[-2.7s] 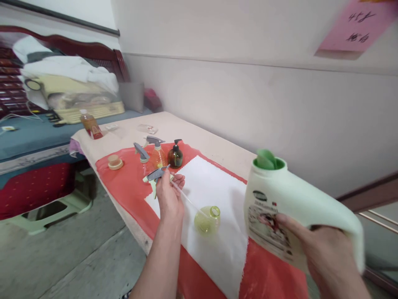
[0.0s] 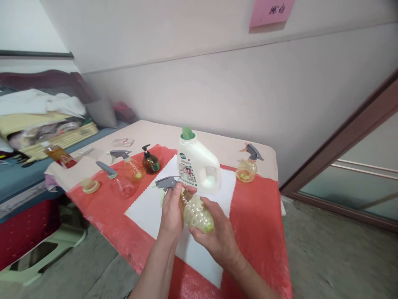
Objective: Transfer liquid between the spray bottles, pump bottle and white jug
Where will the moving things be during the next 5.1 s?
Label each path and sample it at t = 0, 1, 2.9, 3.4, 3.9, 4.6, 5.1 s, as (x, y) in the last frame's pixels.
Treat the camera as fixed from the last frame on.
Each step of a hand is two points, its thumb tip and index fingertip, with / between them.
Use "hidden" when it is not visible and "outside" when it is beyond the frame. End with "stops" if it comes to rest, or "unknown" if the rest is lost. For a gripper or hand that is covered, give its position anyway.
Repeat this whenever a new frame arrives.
yellow-green ribbed spray bottle: (198, 213) (193, 226) (227, 199) (267, 176) stops
grey spray head with pale green nozzle: (167, 184) (162, 183) (248, 180) (281, 162) (279, 159) stops
left hand: (179, 185)/(184, 187) (174, 183)/(176, 187) (214, 206)/(200, 184) (202, 197)/(198, 186) (200, 195)/(198, 189) (167, 186)/(167, 184) (117, 178)/(104, 178)
right hand: (196, 227)/(200, 199) (208, 209)/(190, 210) (220, 204)/(230, 190) (270, 170)/(274, 168) (252, 194)/(263, 185) (188, 253)/(179, 251) unknown

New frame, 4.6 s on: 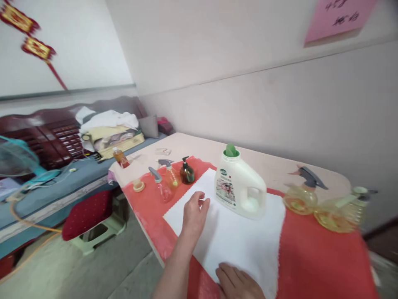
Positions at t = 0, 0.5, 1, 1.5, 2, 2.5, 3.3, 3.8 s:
clear pink spray bottle: (164, 191) (164, 191) (191, 211) (240, 248) (229, 244) (231, 241) (238, 243) (217, 235)
grey spray head with pale green trigger: (155, 174) (155, 174) (177, 182) (213, 195) (201, 195) (203, 195) (170, 195) (159, 195)
left hand: (207, 199)/(206, 197) (162, 182)/(152, 181) unknown

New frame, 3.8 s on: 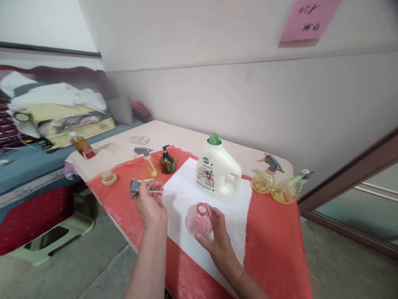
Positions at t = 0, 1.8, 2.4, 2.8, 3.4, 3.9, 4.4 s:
white detergent jug with green spout: (218, 170) (281, 232) (280, 229) (277, 229) (273, 229) stops
clear pink spray bottle: (199, 221) (189, 221) stops
right hand: (198, 232)/(208, 209) (262, 231)/(257, 205) (268, 231)/(248, 211) (274, 230)/(248, 206) (273, 226)/(247, 201) stops

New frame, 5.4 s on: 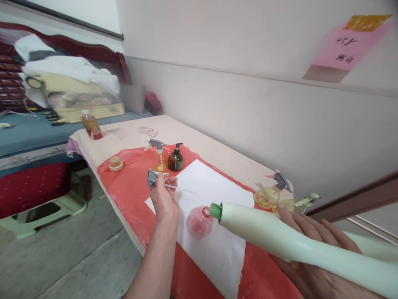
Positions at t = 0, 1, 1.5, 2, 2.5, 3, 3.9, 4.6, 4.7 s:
right hand: (293, 244)/(267, 216) (299, 241)/(268, 214) (303, 243)/(269, 212) (300, 242)/(269, 212) (301, 245)/(270, 213) (300, 246)/(267, 215) (298, 247)/(267, 214) (304, 246)/(265, 213) (303, 246)/(265, 214)

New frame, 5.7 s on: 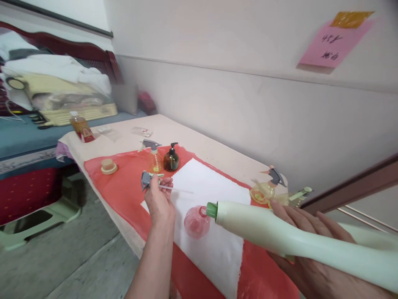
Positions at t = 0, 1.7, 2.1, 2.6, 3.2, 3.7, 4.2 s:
white detergent jug with green spout: (296, 243) (277, 229) (230, 179) stops
clear pink spray bottle: (197, 222) (197, 222) (197, 222) (197, 222) (224, 229) (247, 234) (234, 229)
grey spray head with pale green trigger: (147, 179) (147, 180) (147, 179) (161, 171) (198, 178) (220, 190) (199, 185)
left hand: (156, 175)/(160, 179) (158, 175)/(162, 179) (157, 173)/(161, 178) (171, 173)/(175, 180) (209, 184)/(213, 192) (231, 199)/(233, 205) (211, 191)/(210, 197)
right hand: (298, 243)/(262, 211) (256, 221)/(266, 221) (229, 179)/(234, 177) (193, 240)/(209, 208) (219, 240)/(230, 214) (236, 244)/(243, 218) (243, 252)/(238, 217)

